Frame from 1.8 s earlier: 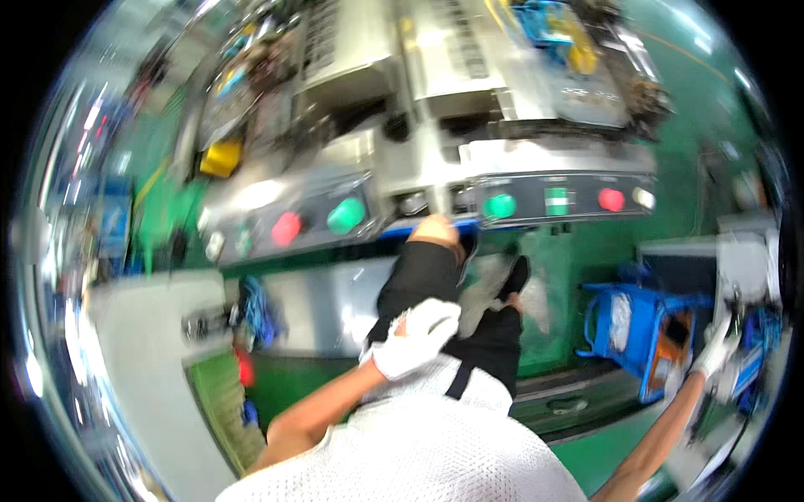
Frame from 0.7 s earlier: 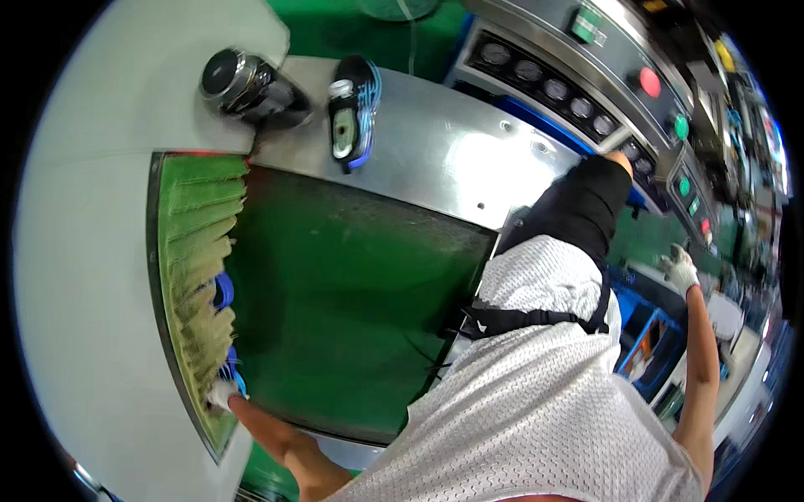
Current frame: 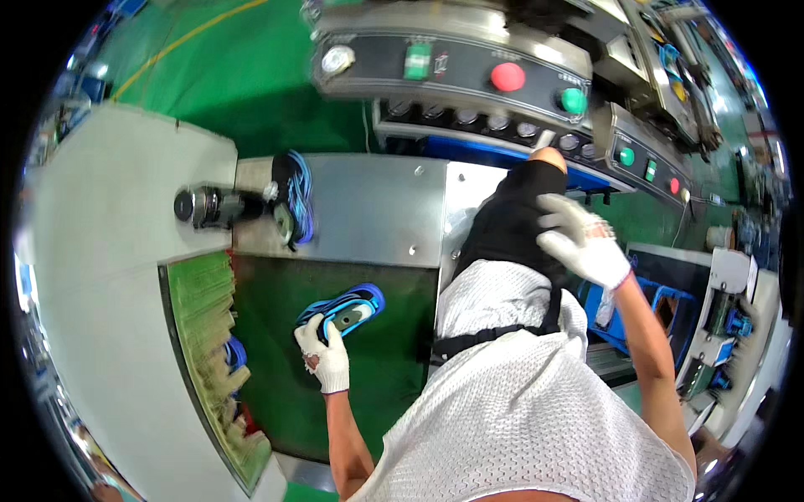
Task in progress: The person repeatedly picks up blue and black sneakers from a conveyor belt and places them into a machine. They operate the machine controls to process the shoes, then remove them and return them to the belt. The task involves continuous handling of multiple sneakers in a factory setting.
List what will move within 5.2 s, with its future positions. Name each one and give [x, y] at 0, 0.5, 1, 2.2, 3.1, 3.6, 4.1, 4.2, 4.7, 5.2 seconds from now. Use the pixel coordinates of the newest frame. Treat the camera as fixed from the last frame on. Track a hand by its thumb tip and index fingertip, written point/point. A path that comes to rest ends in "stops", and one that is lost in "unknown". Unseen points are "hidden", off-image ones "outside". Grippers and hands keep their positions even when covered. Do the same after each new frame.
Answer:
blue and black sneaker: [670, 60] [670, 60] [654, 60] [566, 188] [573, 206] [715, 302] [744, 376] [736, 364] [744, 342] [744, 342]
blue and black sneaker: [342, 312] [656, 170] [646, 261] [672, 63] [670, 17] stops
left hand: [328, 324]/[319, 318] [639, 229]/[652, 212] [668, 54]/[653, 24] [529, 216]/[562, 213] [550, 206]/[567, 200] [676, 311]/[696, 316] [626, 320]/[644, 317] [601, 303]/[617, 296] [572, 260]/[573, 248] [285, 297]/[280, 298]
right hand: [546, 244]/[547, 205] [607, 239]/[619, 209] [613, 301]/[601, 305] [676, 62]/[683, 72] [596, 150]/[629, 132] [615, 312]/[654, 313] [708, 368]/[701, 384] [710, 353]/[705, 368] [696, 347]/[696, 359] [600, 264]/[612, 250]

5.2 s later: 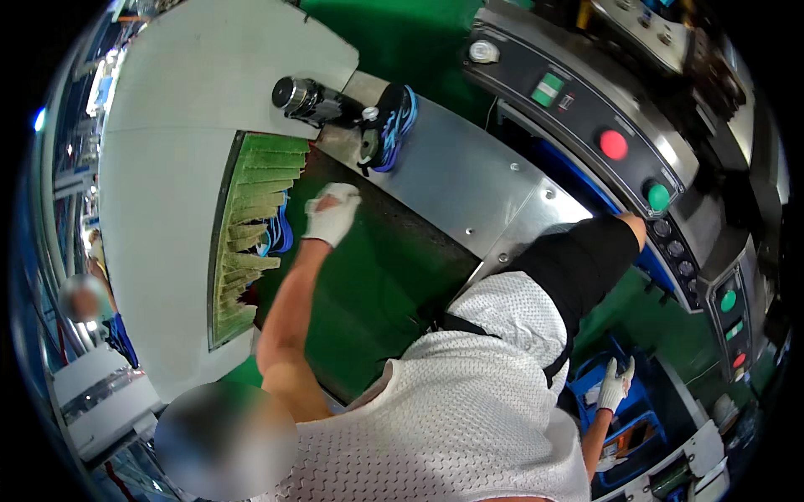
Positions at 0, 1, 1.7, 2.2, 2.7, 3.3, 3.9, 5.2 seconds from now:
blue and black sneaker: outside outside outside outside [428, 154] [433, 153] [471, 180] [681, 499]
blue and black sneaker: [276, 228] [453, 234] [705, 293] [693, 287] hidden outside hidden hidden
left hand: [359, 195]/[354, 193] [420, 264]/[422, 220] [647, 0]/outside unknown
right hand: [614, 363]/[632, 360] [569, 269]/[559, 252] [655, 371]/[671, 288] [657, 357]/[668, 333] [709, 41]/[703, 34] outside [610, 204]/[647, 163] [691, 482]/[681, 490]

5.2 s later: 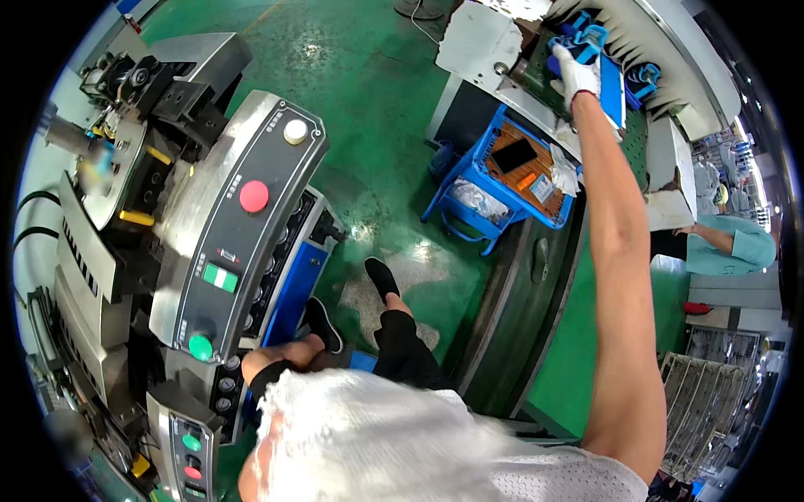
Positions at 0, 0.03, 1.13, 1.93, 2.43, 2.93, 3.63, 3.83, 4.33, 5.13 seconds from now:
blue and black sneaker: [122, 103] [122, 103] [122, 103] [122, 103] [122, 103] [122, 103] [112, 170] [97, 281] [255, 430] [258, 442]
blue and black sneaker: hidden hidden outside outside outside [332, 351] [370, 290] [308, 235] [132, 164] [97, 194]
left hand: [419, 418]/[459, 399] [403, 403]/[435, 382] outside outside outside [119, 257]/[85, 237] [77, 167]/[70, 156] [73, 303]/[56, 278] [291, 450]/[286, 435] [296, 442]/[286, 422]
right hand: [549, 45]/[566, 51] [552, 46]/[572, 49] [353, 240]/[327, 222] [317, 331]/[290, 312] [301, 496]/[279, 488] [372, 360]/[364, 325] [412, 311]/[416, 283] [370, 258]/[371, 238] [126, 148]/[149, 104] [153, 328]/[141, 276]

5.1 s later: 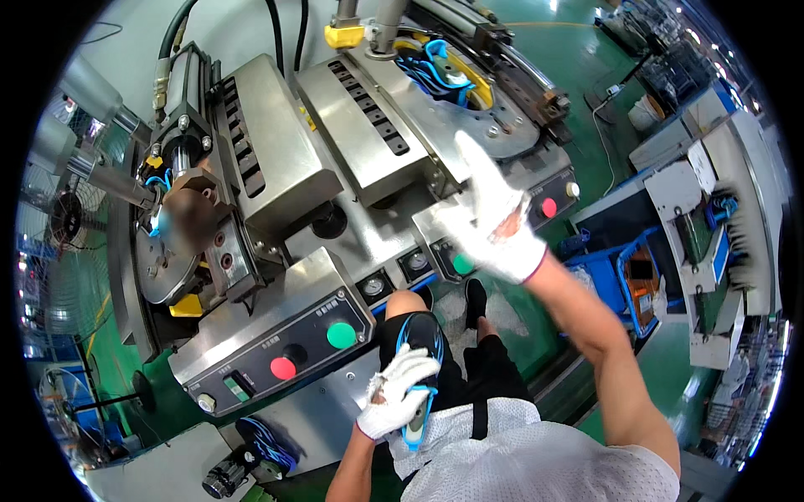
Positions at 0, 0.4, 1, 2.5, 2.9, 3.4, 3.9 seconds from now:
blue and black sneaker: [418, 374] [433, 380] [704, 353] hidden hidden [734, 266] [734, 266]
blue and black sneaker: [158, 201] [158, 201] [158, 201] [158, 201] [158, 201] [158, 201] [205, 209]
blue and black sneaker: hidden hidden hidden outside outside [338, 472] [431, 333]
left hand: [423, 394]/[436, 370] [431, 370]/[447, 353] [672, 418]/[710, 397] outside outside [344, 484]/[322, 455] [207, 210]/[172, 192]
right hand: [435, 203]/[446, 154] [462, 312]/[484, 249] [678, 368]/[694, 366] [548, 284]/[544, 265] [543, 280]/[540, 257] [376, 422]/[361, 421] [492, 380]/[442, 318]

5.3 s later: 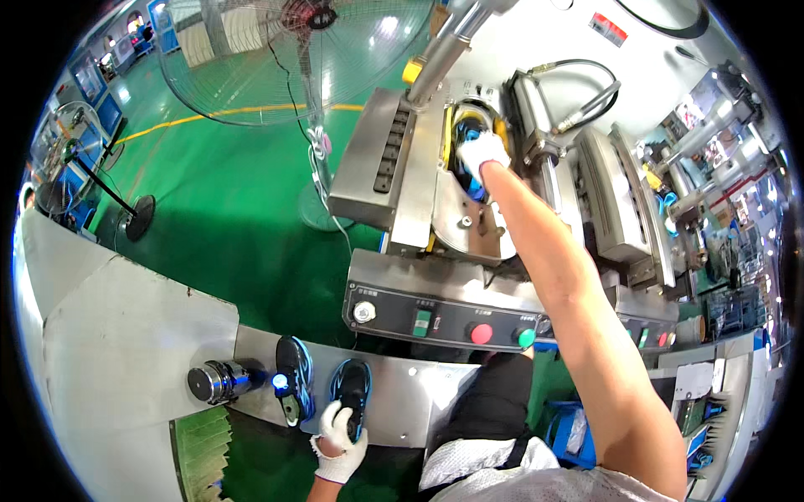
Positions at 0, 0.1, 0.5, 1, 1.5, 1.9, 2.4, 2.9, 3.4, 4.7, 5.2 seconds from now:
blue and black sneaker: [350, 395] [346, 396] [353, 399] [416, 412] [617, 442] [696, 425] [713, 404] stops
blue and black sneaker: [472, 157] [465, 156] [497, 150] stops
blue and black sneaker: hidden hidden hidden hidden hidden hidden hidden outside outside [635, 448] [638, 413]
left hand: [364, 430]/[350, 410] [360, 433]/[348, 414] [380, 416]/[348, 392] [391, 392]/[390, 385] [623, 419]/[630, 411] [606, 452]/[630, 437] [530, 432]/[539, 413] [329, 436]/[319, 427] outside [530, 433]/[543, 424] [673, 335]/[693, 311]
right hand: [471, 150]/[485, 142] [462, 147]/[470, 141] [460, 200]/[482, 165] [486, 404]/[510, 344] [569, 458]/[605, 434] [690, 425]/[687, 436] [685, 403]/[687, 409] [529, 433]/[532, 431] [569, 432]/[572, 425] [573, 442]/[587, 413] [604, 434]/[600, 423]

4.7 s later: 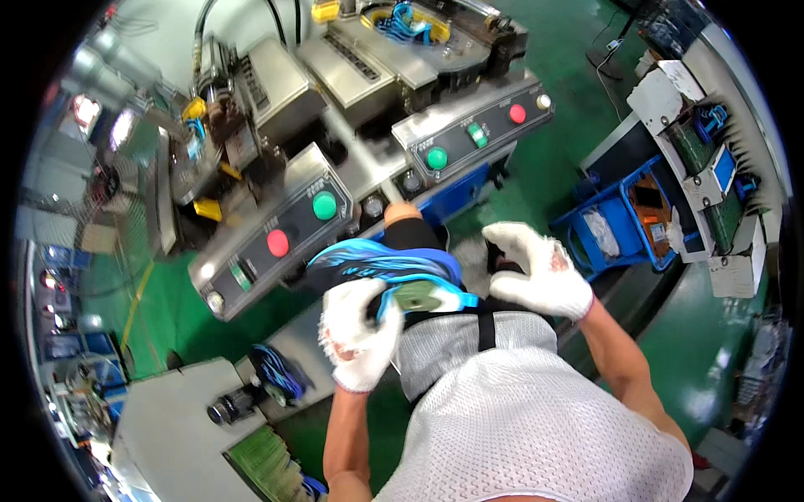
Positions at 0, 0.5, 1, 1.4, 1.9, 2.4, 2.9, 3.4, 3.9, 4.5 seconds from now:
blue and black sneaker: [404, 23] [404, 23] [407, 37] [420, 17] [405, 259] [402, 257] [415, 268] [631, 198] [744, 219] [738, 193]
blue and black sneaker: [389, 276] [562, 189] [556, 238] [550, 155] [417, 17] [398, 25] [409, 9] [409, 9] [409, 9] hidden
left hand: [390, 304]/[383, 289] [513, 75]/[508, 31] [398, 10]/[389, 6] [398, 3]/outside [401, 289]/[420, 265] [409, 285]/[418, 261] [424, 261]/[430, 236] [643, 253]/[670, 215] [575, 278]/[586, 250] [477, 279]/[474, 271]
right hand: [494, 277]/[496, 232] [561, 238]/[555, 226] [568, 285]/[575, 274] [568, 199]/[575, 187] [409, 14]/[426, 10] [400, 35]/[416, 20] [426, 182]/[437, 133] [580, 281]/[626, 252] [736, 219]/[741, 238] [704, 209]/[707, 213]

